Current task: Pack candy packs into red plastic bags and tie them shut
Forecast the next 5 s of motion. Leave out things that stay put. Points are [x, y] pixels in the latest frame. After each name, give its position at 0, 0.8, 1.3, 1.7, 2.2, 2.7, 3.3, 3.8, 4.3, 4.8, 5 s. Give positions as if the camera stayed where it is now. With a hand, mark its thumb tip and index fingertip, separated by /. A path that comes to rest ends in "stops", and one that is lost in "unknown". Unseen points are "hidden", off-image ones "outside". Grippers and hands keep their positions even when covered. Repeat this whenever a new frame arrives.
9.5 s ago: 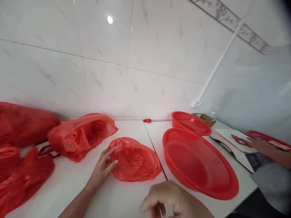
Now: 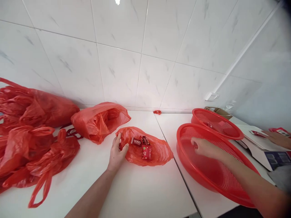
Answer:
red plastic bag: [146, 147] [144, 147] [146, 148] [145, 148] [145, 147] [148, 144] [149, 144] [150, 146] [141, 142] [141, 146] [144, 145]
left hand: [127, 143]/[122, 132] [127, 144]/[121, 132] [127, 144]/[121, 132] [128, 145]/[123, 132] [129, 145]/[124, 132] [130, 146]/[125, 132] [128, 139]/[119, 126] [120, 110]/[114, 98] [112, 144]/[98, 120] [134, 136]/[134, 135] [129, 132]/[130, 131]

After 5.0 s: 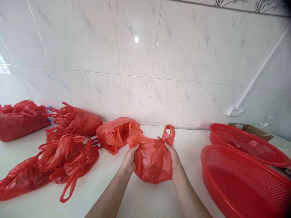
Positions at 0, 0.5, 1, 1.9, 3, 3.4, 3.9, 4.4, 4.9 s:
red plastic bag: [153, 159] [151, 164] [152, 168] [151, 171] [149, 170] [151, 170] [153, 162] [154, 162] [140, 175]
left hand: [140, 145]/[141, 144] [142, 148]/[144, 150] [152, 154]/[151, 153] [144, 148]/[147, 152] [147, 150]/[148, 150] [147, 150]/[148, 150] [136, 151]/[138, 155] [144, 156]/[139, 143] [132, 167]/[137, 158]
right hand: [165, 143]/[159, 142] [159, 145]/[158, 153] [152, 148]/[154, 156] [156, 150]/[152, 149] [151, 153]/[150, 153] [154, 151]/[151, 149] [167, 147]/[169, 145] [165, 146]/[162, 144] [161, 149]/[158, 146]

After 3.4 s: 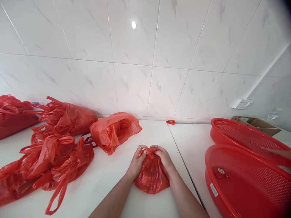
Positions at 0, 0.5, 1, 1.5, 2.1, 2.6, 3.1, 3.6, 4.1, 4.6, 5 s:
red plastic bag: [151, 173] [154, 163] [154, 162] [139, 178] [70, 152] [72, 155] stops
red bag stuffed with spare bags: [115, 131] [115, 131] [115, 131] [115, 131] [115, 131] [115, 131] [115, 131] [129, 138] [138, 135] [146, 139] [126, 127]
red plastic bag: hidden hidden hidden hidden hidden hidden [137, 151] [150, 165] [164, 150] [165, 150] [164, 160]
left hand: [146, 151]/[148, 150] [134, 152]/[137, 156] [143, 157]/[137, 143] [130, 170]/[136, 160] [70, 158]/[61, 151] [85, 154]/[78, 146] [139, 163]/[140, 166] [131, 156]/[132, 140] [109, 144]/[116, 133] [138, 150]/[143, 132] [125, 127]/[121, 119]
right hand: [154, 151]/[151, 148] [169, 146]/[171, 143] [166, 144]/[163, 142] [163, 147]/[159, 144] [160, 148]/[157, 144] [160, 146]/[156, 144] [156, 150]/[149, 145] [144, 157]/[142, 148] [168, 145]/[168, 145] [172, 144]/[173, 143] [181, 143]/[182, 143]

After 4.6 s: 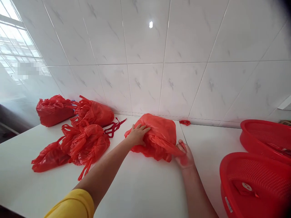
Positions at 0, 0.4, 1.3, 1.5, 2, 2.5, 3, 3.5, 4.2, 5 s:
red bag stuffed with spare bags: [154, 136] [136, 123] [133, 122] stops
red plastic bag: [172, 150] [171, 160] [164, 144] [171, 142] [157, 144] [153, 142] [156, 143] [155, 150] [156, 154] [155, 154]
left hand: [145, 145]/[151, 129] [135, 123]/[131, 115] [153, 149]/[153, 146] [146, 143]/[145, 145] [161, 153]/[157, 142] [139, 138]/[141, 139] [137, 139]/[140, 139] [112, 143]/[105, 138] [146, 161]/[149, 152] [144, 148]/[145, 137]
right hand: [181, 144]/[181, 143] [192, 144]/[193, 145] [164, 145]/[161, 145] [178, 140]/[173, 139] [157, 148]/[157, 143] [178, 147]/[180, 144] [181, 146]/[182, 145] [180, 148]/[180, 147] [184, 146]/[183, 141] [162, 157]/[160, 149]

